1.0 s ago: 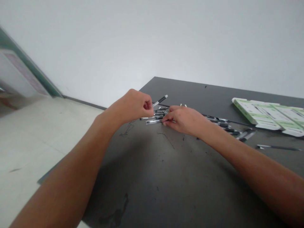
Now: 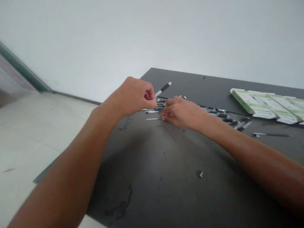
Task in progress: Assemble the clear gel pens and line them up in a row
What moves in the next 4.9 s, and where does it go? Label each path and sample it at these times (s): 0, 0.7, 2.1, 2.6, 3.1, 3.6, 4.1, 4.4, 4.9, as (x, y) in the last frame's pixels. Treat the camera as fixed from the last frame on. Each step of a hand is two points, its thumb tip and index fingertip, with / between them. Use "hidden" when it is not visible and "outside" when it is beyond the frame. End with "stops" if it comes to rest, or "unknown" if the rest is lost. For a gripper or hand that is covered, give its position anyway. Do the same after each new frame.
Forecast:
clear pen barrel with black grip: (158, 94) (164, 74) (252, 179) (246, 203) (245, 200) (247, 204) (248, 210) (247, 210) (246, 209)
thin ink refill: (158, 119) outside outside hidden outside hidden hidden hidden hidden
left hand: (151, 100)/(151, 101) (162, 84)/(157, 82) (245, 191)/(243, 193) (235, 212)/(248, 221) (238, 210)/(245, 217) (234, 213)/(242, 221) (232, 215)/(239, 224) stops
right hand: (165, 117)/(164, 118) outside outside unknown

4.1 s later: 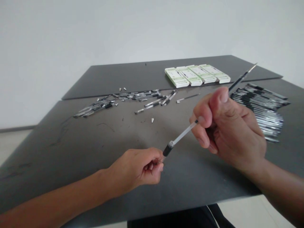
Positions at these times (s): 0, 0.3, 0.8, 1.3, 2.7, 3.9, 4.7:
clear pen barrel with black grip: (164, 156) (163, 157) (162, 157) (162, 158) (165, 156) (159, 152) (159, 153)
thin ink refill: (214, 104) (207, 107) (218, 104) (220, 102) hidden hidden hidden
silver cone pen tip: (152, 120) (152, 120) (152, 120) (152, 120) (152, 120) (155, 123) (175, 120)
left hand: (153, 165)/(157, 168) (153, 165)/(157, 168) (153, 164)/(158, 168) (153, 163)/(156, 168) (159, 164)/(161, 161) (155, 164)/(154, 161) (152, 161)/(153, 165)
right hand: (220, 85)/(205, 127) (197, 105)/(189, 136) (218, 87)/(204, 126) (214, 91)/(203, 128) (212, 102)/(177, 89) (153, 123)/(153, 125) (175, 119)/(168, 121)

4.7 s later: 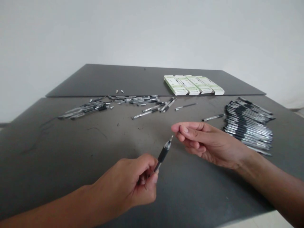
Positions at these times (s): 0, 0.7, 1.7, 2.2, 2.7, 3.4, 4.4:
clear pen barrel with black grip: (158, 165) (159, 168) (160, 168) (160, 168) (161, 167) (159, 164) (181, 165)
silver cone pen tip: (179, 130) (180, 128) (180, 134) (179, 135) (173, 142) (169, 140) (172, 132)
left hand: (149, 175)/(151, 181) (151, 178)/(151, 185) (153, 179)/(153, 185) (154, 178)/(154, 184) (155, 179)/(154, 185) (155, 177)/(157, 183) (180, 167)/(174, 180)
right hand: (181, 130)/(171, 131) (181, 129)/(176, 125) (181, 133)/(175, 129) (181, 136)/(175, 131) (175, 143)/(170, 137) (185, 143)/(161, 132) (190, 143)/(169, 133)

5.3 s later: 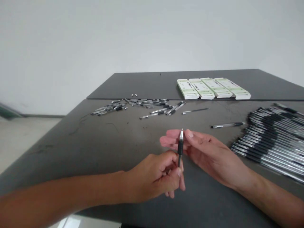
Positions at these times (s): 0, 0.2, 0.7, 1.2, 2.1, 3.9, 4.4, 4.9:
clear pen cap with black clip: hidden hidden hidden hidden hidden (119, 102) (117, 104) (140, 102)
right hand: (185, 132)/(167, 134) (181, 136)/(173, 137) (184, 136)/(174, 138) (186, 136)/(177, 136) (186, 134)/(178, 135) (119, 101)/(121, 102) (115, 107)/(118, 106) (136, 108)/(144, 105)

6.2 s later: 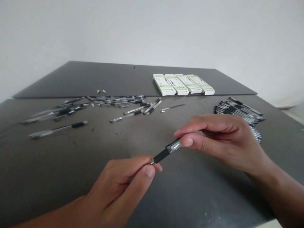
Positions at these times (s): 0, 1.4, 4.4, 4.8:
clear pen cap with black clip: (175, 145) (178, 140) hidden hidden
left hand: (153, 165)/(161, 176) (156, 171)/(151, 201) (141, 142)/(137, 166) (96, 118)/(95, 119)
right hand: (177, 143)/(175, 136) (161, 190)/(149, 177) unknown

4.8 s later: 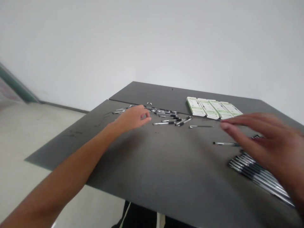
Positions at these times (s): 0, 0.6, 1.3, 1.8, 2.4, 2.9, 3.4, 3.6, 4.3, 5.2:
clear pen barrel with black grip: (137, 120) (128, 120) (125, 119) (118, 98) (131, 94) (168, 131) (180, 147) (181, 148) (181, 148) (166, 148)
thin ink refill: (124, 120) (124, 120) (124, 120) (126, 116) (168, 122) (217, 121) (243, 136) (244, 136) (242, 135) (185, 151)
left hand: (150, 119)/(147, 120) (127, 123)/(128, 121) (123, 120)/(125, 121) (120, 102)/(122, 102) (134, 100)/(135, 100) (162, 134)/(162, 136) (169, 148)/(172, 151) (169, 149)/(173, 151) (169, 150)/(173, 153) (173, 156)/(174, 156)

